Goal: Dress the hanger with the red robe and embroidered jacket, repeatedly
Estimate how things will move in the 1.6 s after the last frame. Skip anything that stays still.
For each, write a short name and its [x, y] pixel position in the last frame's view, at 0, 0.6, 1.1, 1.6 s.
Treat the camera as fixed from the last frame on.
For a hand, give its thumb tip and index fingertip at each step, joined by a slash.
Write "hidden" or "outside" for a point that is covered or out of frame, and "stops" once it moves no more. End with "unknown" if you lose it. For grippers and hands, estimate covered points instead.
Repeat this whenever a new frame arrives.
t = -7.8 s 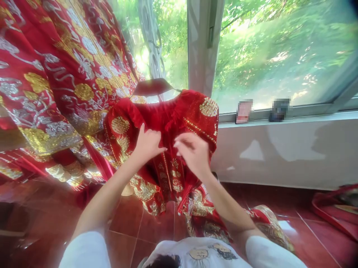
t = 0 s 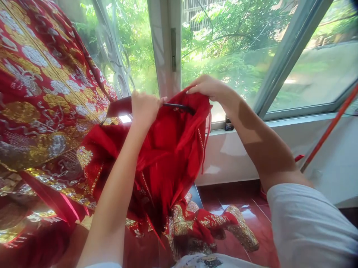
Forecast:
red jacket with gold embroidery and neck ties: [154, 160] [149, 168] [150, 168] [146, 163]
left hand: [165, 96]/[160, 111] [154, 104]/[162, 104] [150, 99]/[144, 105] [144, 98]/[140, 102]
right hand: [187, 93]/[189, 86] [179, 115]/[176, 110] [178, 111]/[178, 112] [168, 93]/[168, 104]

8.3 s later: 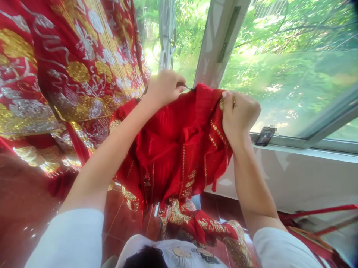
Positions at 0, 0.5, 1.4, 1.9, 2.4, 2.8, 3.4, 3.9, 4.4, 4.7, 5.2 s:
red jacket with gold embroidery and neck ties: [171, 147] [163, 145] [169, 149] [169, 150] [175, 141] [160, 147] [165, 145] [162, 147] [170, 143] [168, 148] hidden
left hand: [184, 90]/[185, 89] [156, 135]/[141, 113] [148, 120]/[146, 94] [192, 91]/[184, 96] [195, 92]/[190, 95] [183, 89]/[184, 93] [182, 94]/[187, 98] [186, 94]/[187, 98] [185, 94]/[185, 98] [185, 94]/[181, 95] [183, 91]/[183, 88]
right hand: [225, 94]/[221, 103] [188, 145]/[212, 135] [191, 139]/[197, 126] [209, 119]/[204, 112] [264, 45]/[265, 35] [178, 126]/[173, 128] [233, 99]/[218, 106] [200, 119]/[201, 124] [230, 98]/[236, 112] [212, 89]/[211, 96] unknown

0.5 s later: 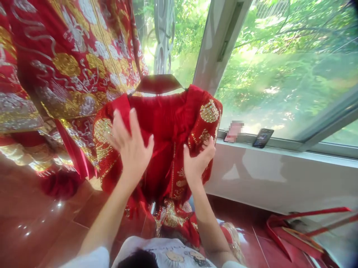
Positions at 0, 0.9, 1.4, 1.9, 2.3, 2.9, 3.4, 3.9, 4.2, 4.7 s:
red jacket with gold embroidery and neck ties: [159, 145] [165, 149] [165, 150] [171, 142] [156, 148] [160, 145] [158, 147] [166, 144] [163, 149] hidden
left hand: [150, 136]/[133, 111] [139, 120]/[137, 90] [188, 90]/[180, 95] [191, 90]/[186, 94] [179, 87]/[180, 91] [178, 92]/[183, 96] [182, 93]/[183, 97] [181, 93]/[181, 97] [181, 93]/[177, 93] [179, 89]/[179, 86]
right hand: [183, 146]/[209, 136] [186, 140]/[193, 127] [205, 119]/[201, 112] [265, 41]/[268, 29] [172, 126]/[168, 128] [231, 99]/[215, 105] [196, 119]/[197, 125] [228, 97]/[234, 112] [210, 88]/[209, 95] unknown

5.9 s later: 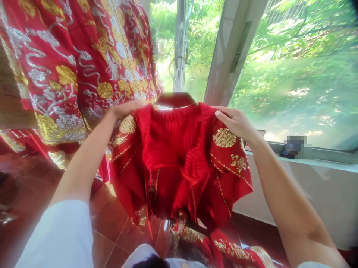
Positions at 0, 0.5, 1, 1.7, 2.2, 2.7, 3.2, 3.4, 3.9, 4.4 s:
red jacket with gold embroidery and neck ties: [179, 160] [178, 161] [179, 157] [179, 154] [176, 150] [178, 150] stops
left hand: [147, 107]/[145, 112] [112, 135]/[109, 128] [141, 166]/[142, 172] [130, 175]/[131, 182] [124, 188]/[128, 193] [169, 192]/[169, 200] [169, 196]/[172, 199] [166, 188]/[168, 190] [169, 185]/[173, 188] [169, 181]/[171, 186]
right hand: [214, 113]/[207, 112] [216, 113]/[210, 114] [201, 171]/[211, 166] [169, 181]/[168, 184] [165, 182]/[167, 186] [168, 188]/[170, 197] [171, 184]/[174, 195] [170, 181]/[170, 191] [173, 177]/[174, 185] [169, 168]/[166, 177]

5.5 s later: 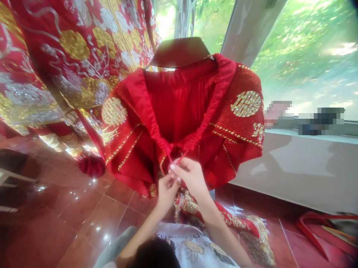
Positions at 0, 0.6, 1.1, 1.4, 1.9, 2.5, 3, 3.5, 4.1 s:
left hand: [181, 177]/[182, 179] [171, 165]/[173, 162] [167, 158]/[157, 158] [146, 164]/[141, 162] [67, 205]/[103, 194] [154, 166]/[163, 166] [163, 165]/[166, 169] [168, 164]/[158, 179] [109, 132]/[111, 141]
right hand: [170, 166]/[172, 166] [167, 169]/[167, 173] [165, 169]/[166, 175] [163, 169]/[163, 173] [167, 170]/[168, 174] [170, 173]/[171, 176] [168, 173]/[171, 179] [170, 170]/[171, 176] [211, 124]/[212, 129]

